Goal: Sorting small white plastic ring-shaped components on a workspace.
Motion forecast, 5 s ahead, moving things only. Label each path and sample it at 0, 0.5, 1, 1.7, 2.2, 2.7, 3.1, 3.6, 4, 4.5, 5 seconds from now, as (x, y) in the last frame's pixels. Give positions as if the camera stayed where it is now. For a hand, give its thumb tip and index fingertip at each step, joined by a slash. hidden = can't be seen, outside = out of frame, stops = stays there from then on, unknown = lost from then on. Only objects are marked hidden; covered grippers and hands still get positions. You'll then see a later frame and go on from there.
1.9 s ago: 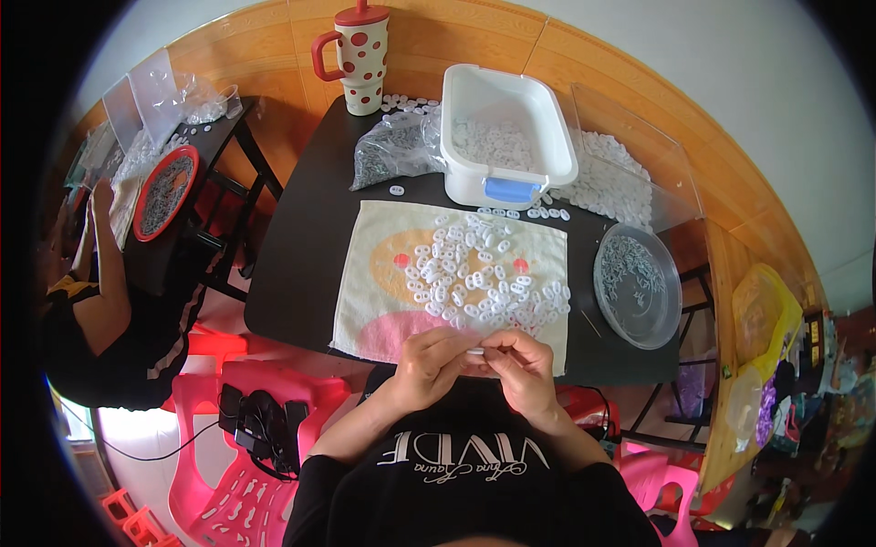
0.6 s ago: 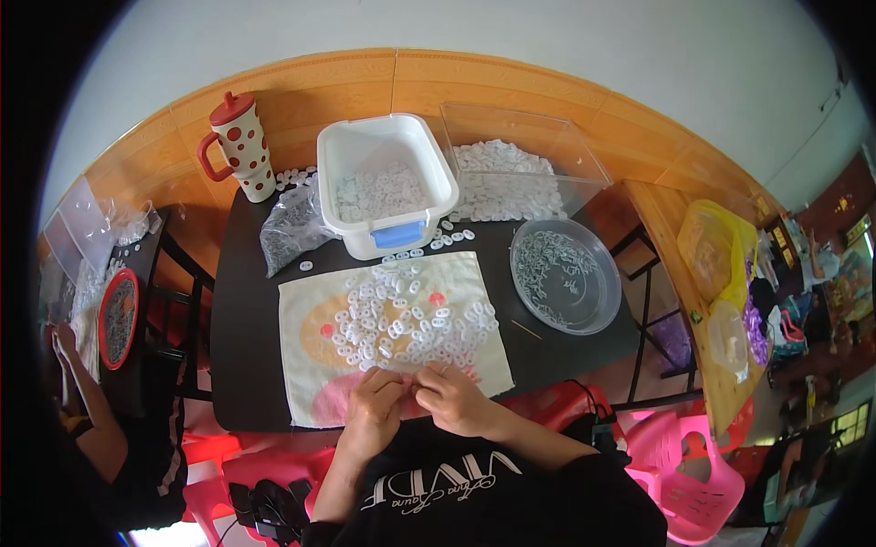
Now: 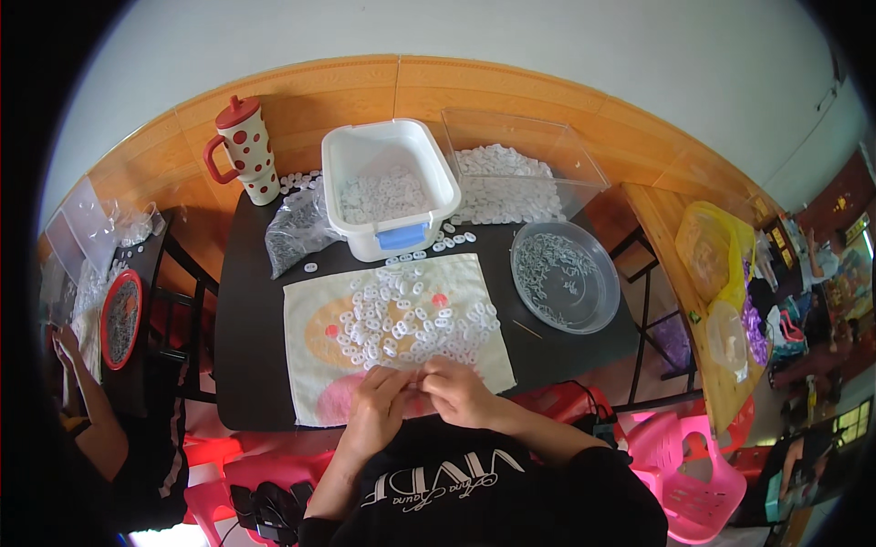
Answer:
small white plastic stopper insert: hidden hidden hidden hidden hidden (404, 376) (423, 375) (424, 377) (425, 382) (423, 383) (434, 376)
left hand: (403, 394)/(412, 381) (412, 395)/(413, 376) (417, 399)/(418, 380) (416, 399)/(419, 377) (395, 376)/(399, 364) (402, 380)/(401, 367) (417, 379)/(417, 366) (417, 380)/(418, 369) (417, 384)/(419, 372) (417, 385)/(417, 374) (427, 381)/(430, 370)
right hand: (430, 395)/(427, 393) (476, 225)/(473, 227) (426, 338)/(405, 330) (400, 321)/(397, 315) (417, 354)/(415, 347) (524, 303)/(522, 300) (562, 312)/(563, 308) (564, 297)/(561, 294) (556, 306)/(553, 301) (561, 305)/(553, 299) (494, 346)/(493, 346)

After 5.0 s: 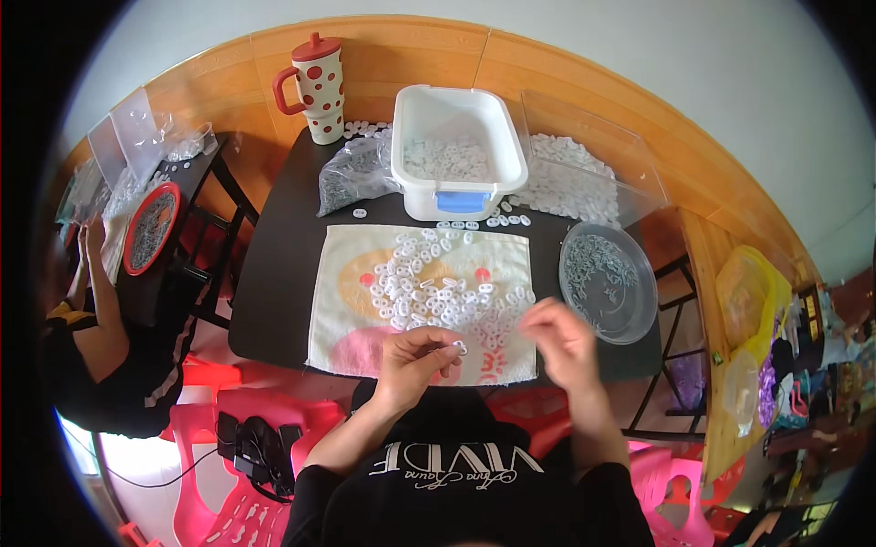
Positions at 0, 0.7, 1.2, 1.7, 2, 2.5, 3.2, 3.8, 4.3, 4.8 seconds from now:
small white plastic stopper insert: (460, 346) (453, 346) (450, 348) (451, 352) (451, 354) (436, 334) (435, 338) (436, 340) stops
left hand: (452, 349)/(458, 339) (445, 353)/(451, 341) (443, 354)/(449, 344) (445, 357)/(450, 348) (445, 356)/(448, 347) (429, 342)/(432, 321) (430, 345)/(434, 330) (430, 346)/(434, 331) (431, 348)/(434, 333) (434, 352)/(439, 338)
right hand: (528, 330)/(528, 330) (462, 343)/(464, 342) (454, 345)/(463, 345) (461, 344)/(457, 338) (460, 343)/(457, 342) (502, 340)/(499, 333) (510, 335)/(506, 324) (466, 346)/(462, 332) (464, 343)/(460, 328) (458, 344)/(455, 329)

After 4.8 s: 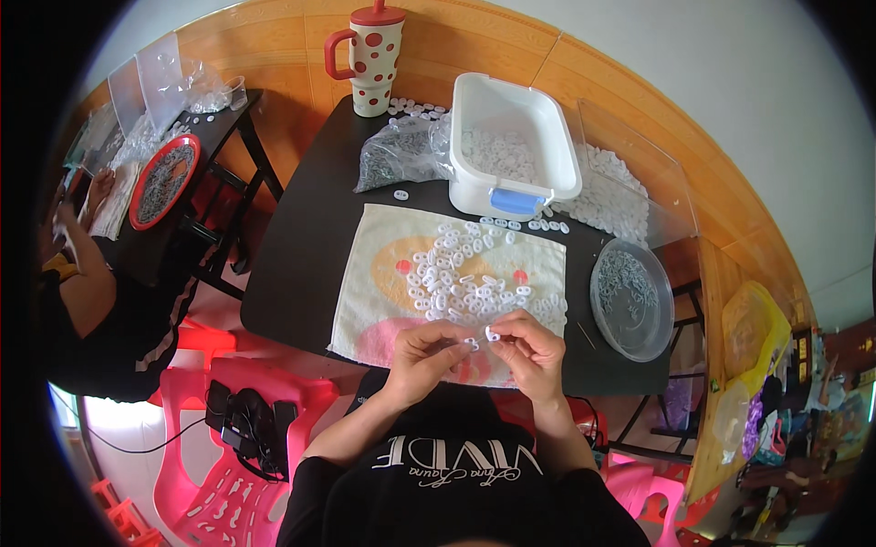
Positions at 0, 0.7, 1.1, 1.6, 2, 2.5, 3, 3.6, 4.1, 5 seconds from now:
white oval plastic stopper shell: (491, 334) (487, 336) (479, 343) (479, 344) (474, 346) (474, 348) (477, 351) (476, 359) (471, 365) hidden
left hand: (464, 350)/(472, 337) (466, 351)/(472, 338) (463, 350)/(469, 340) (466, 352)/(474, 330) (466, 357)/(473, 335) (471, 357)/(476, 337) (469, 364)/(473, 340) (466, 368)/(471, 350) (466, 370)/(466, 356) (455, 353)/(461, 334)
right hand: (491, 346)/(492, 330) (490, 346)/(488, 331) (484, 351)/(478, 336) (487, 350)/(481, 336) (482, 351)/(476, 340) (480, 362)/(479, 341) (479, 363)/(483, 341) (480, 367)/(484, 347) (473, 372)/(481, 357) (500, 511)/(466, 518)

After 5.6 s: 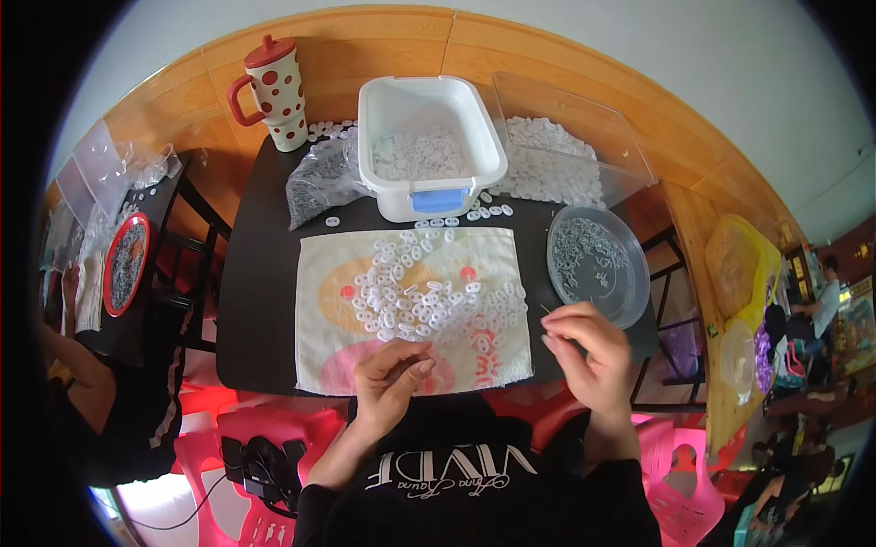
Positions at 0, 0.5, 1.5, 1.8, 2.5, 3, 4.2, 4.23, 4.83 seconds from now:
small white plastic stopper insert: hidden hidden (428, 361) (440, 365) (451, 361) (446, 364) (430, 349) (430, 348) (441, 356)
left hand: (426, 364)/(425, 346) (418, 363)/(419, 347) (422, 361)/(425, 351) (431, 362)/(434, 356) (440, 362)/(445, 351) (436, 365)/(439, 353) (422, 353)/(427, 339) (422, 353)/(427, 339) (432, 359)/(436, 348)
right hand: (547, 348)/(548, 338) (478, 343)/(475, 338) (599, 290)/(599, 286) (591, 296)/(589, 287) (478, 353)/(478, 353) (454, 361)/(455, 358) (495, 348)/(487, 336) (494, 349)/(486, 336) (469, 343)/(464, 333)

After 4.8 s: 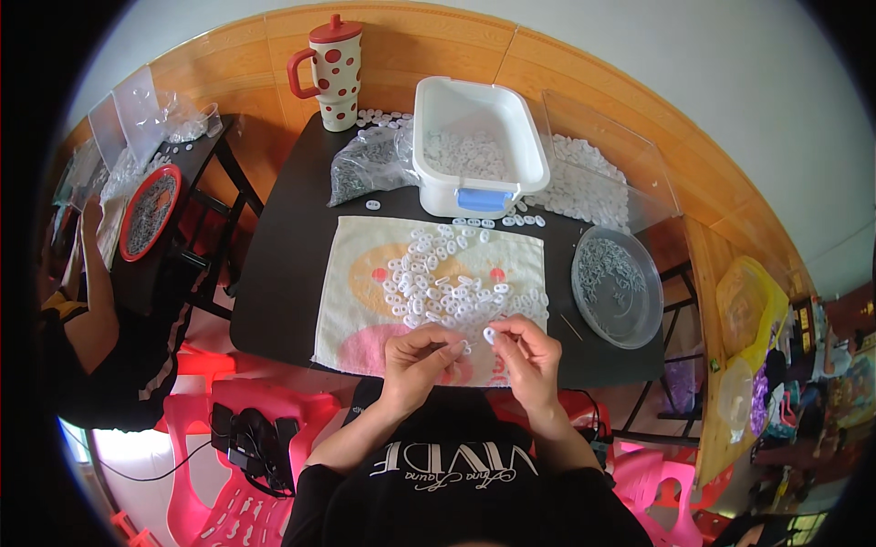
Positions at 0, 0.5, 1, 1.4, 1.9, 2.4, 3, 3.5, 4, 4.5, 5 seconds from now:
white oval plastic stopper shell: (489, 335) (479, 339) (474, 339) (469, 343) (468, 346) (469, 349) (469, 359) (471, 367) (469, 373) hidden hidden
left hand: (456, 349)/(462, 339) (456, 351)/(461, 341) (456, 352)/(460, 341) (453, 351)/(456, 340) (457, 355)/(458, 342) (459, 359)/(461, 338) (459, 370)/(462, 350) (464, 376)/(468, 364) (462, 377)/(460, 367) (437, 359)/(449, 347) (431, 362)/(445, 351)
right hand: (494, 339)/(492, 329) (483, 342)/(482, 333) (479, 344)/(480, 335) (476, 347)/(477, 338) (477, 349)/(475, 336) (467, 362)/(473, 336) (471, 367)/(471, 344) (472, 372)/(474, 354) (471, 374)/(472, 359) (469, 365)/(459, 355) (462, 378)/(459, 366)

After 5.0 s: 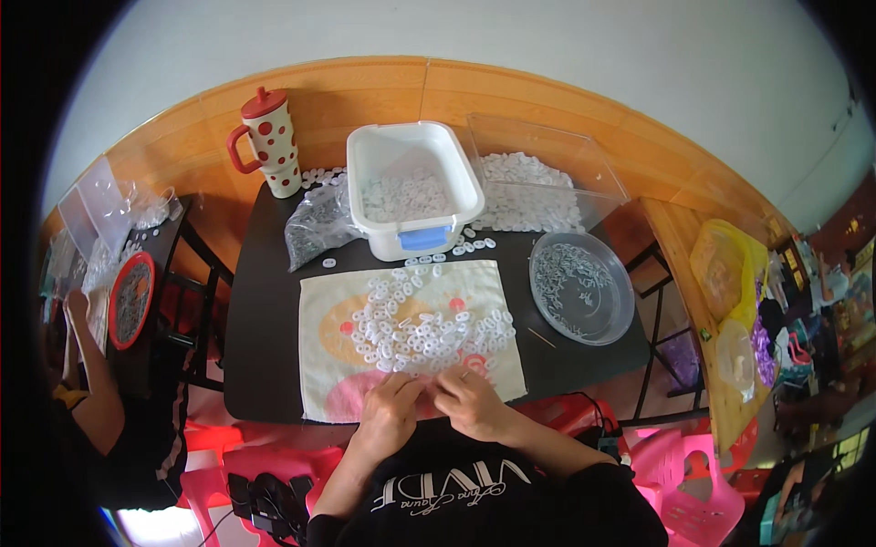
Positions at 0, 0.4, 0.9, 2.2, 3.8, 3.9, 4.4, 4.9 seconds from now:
left hand: (412, 400)/(422, 387) (411, 404)/(422, 392) (412, 405)/(422, 393) (418, 395)/(421, 380) (390, 381)/(389, 365) (389, 382)/(389, 366) (417, 382)/(418, 367) (391, 376)/(396, 376)
right hand: (446, 408)/(439, 398) (445, 411)/(437, 400) (445, 410)/(440, 402) (484, 256)/(472, 240) (431, 375)/(418, 366) (430, 375)/(419, 367) (429, 375)/(426, 374) (576, 304)/(574, 298)

